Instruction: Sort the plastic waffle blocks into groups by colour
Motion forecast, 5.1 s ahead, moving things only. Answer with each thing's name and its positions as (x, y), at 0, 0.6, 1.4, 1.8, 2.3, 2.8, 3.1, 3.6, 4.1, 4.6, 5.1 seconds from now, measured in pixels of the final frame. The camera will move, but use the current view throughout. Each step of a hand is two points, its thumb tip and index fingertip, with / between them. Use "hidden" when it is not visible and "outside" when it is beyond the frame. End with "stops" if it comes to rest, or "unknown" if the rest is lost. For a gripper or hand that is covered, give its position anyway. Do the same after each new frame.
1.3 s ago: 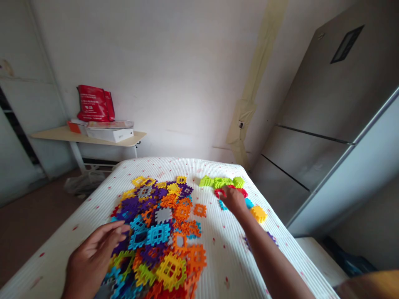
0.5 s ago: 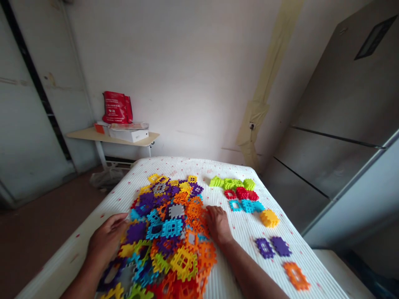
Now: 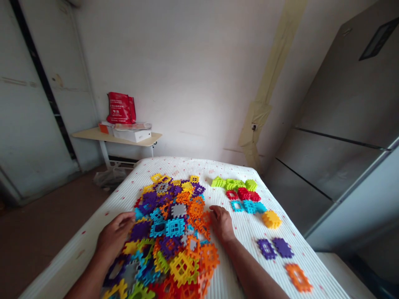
light blue waffle block: (199, 201) (199, 201) (202, 199) (204, 199) (220, 215) (222, 217) (222, 216) (249, 203) stops
right hand: (213, 213)/(208, 209) (212, 205)/(208, 202) unknown

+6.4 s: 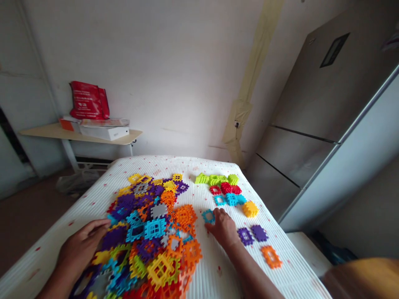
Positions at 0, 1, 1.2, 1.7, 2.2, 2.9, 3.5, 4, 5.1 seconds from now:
light blue open-frame waffle block: (209, 217) (219, 199) stops
light blue four-pane waffle block: (155, 228) (155, 228) (155, 228) (155, 228) (155, 228) (156, 227) (154, 226) (144, 224) (208, 197)
left hand: (108, 224)/(110, 224) (106, 225)/(109, 224) (107, 224)/(110, 224) (107, 224)/(110, 224) (108, 224)/(111, 223) (142, 242)/(154, 230) (141, 234)/(147, 226) (139, 226)/(134, 226) (134, 225)/(132, 221)
right hand: (211, 223)/(213, 216) (220, 202)/(222, 202) (220, 203)/(222, 203) (217, 202)/(218, 201) (203, 209)/(202, 214) (203, 211)/(202, 215) (203, 211)/(202, 215) (154, 235)/(158, 217) (210, 205)/(204, 190)

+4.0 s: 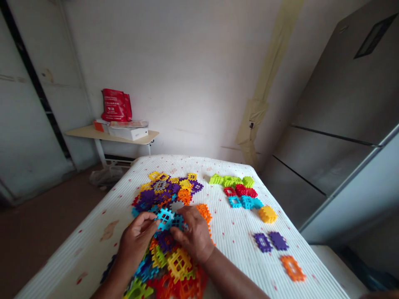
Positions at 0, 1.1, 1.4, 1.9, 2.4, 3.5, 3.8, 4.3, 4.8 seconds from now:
light blue four-pane waffle block: (165, 218) (224, 198) (249, 198) (248, 199) stops
lime green waffle block: (158, 257) (158, 257) (158, 257) (158, 257) (158, 257) (158, 257) (158, 257) (173, 239) (184, 225)
left hand: (160, 219)/(156, 219) (157, 218)/(154, 214) (159, 218)/(156, 216) (161, 220)/(158, 218) (161, 220)/(158, 219) (126, 214)/(124, 214) (130, 215)/(129, 215) (133, 216)/(133, 217) (134, 216)/(134, 217)
right hand: (174, 230)/(177, 213) (225, 206)/(219, 190) (256, 203)/(247, 192) (251, 204)/(246, 199) (253, 204)/(245, 198) (212, 212)/(206, 209) (186, 241)/(180, 238) (173, 251)/(168, 247) (189, 235)/(181, 224)

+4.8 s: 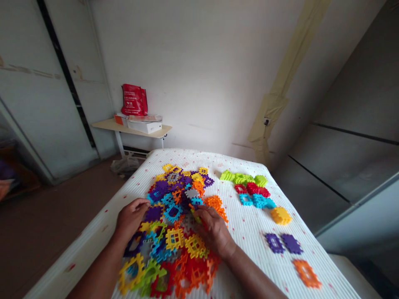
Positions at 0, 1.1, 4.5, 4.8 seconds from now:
lime green waffle block: (196, 216) (207, 204) (251, 177) hidden
right hand: (200, 226)/(193, 215) (216, 206)/(217, 204) (249, 177)/(252, 176) (232, 189)/(230, 185)

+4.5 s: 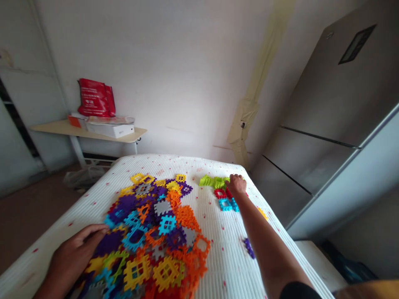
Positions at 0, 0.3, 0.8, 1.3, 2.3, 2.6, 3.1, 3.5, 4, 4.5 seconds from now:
right hand: (228, 181)/(230, 179) (210, 197)/(208, 192) outside/(176, 279) outside/(171, 279) (177, 284)/(167, 273) (189, 251)/(177, 244) outside unknown

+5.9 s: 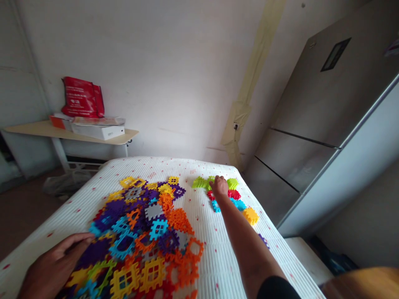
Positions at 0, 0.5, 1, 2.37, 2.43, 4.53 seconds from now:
lime green open-frame waffle block: (103, 272) (103, 272) (103, 272) hidden hidden (202, 215)
right hand: (212, 181)/(215, 181) (211, 182)/(214, 182) (195, 203)/(196, 199) (192, 226)/(189, 231) (192, 226)/(189, 231) (205, 220)/(205, 211)

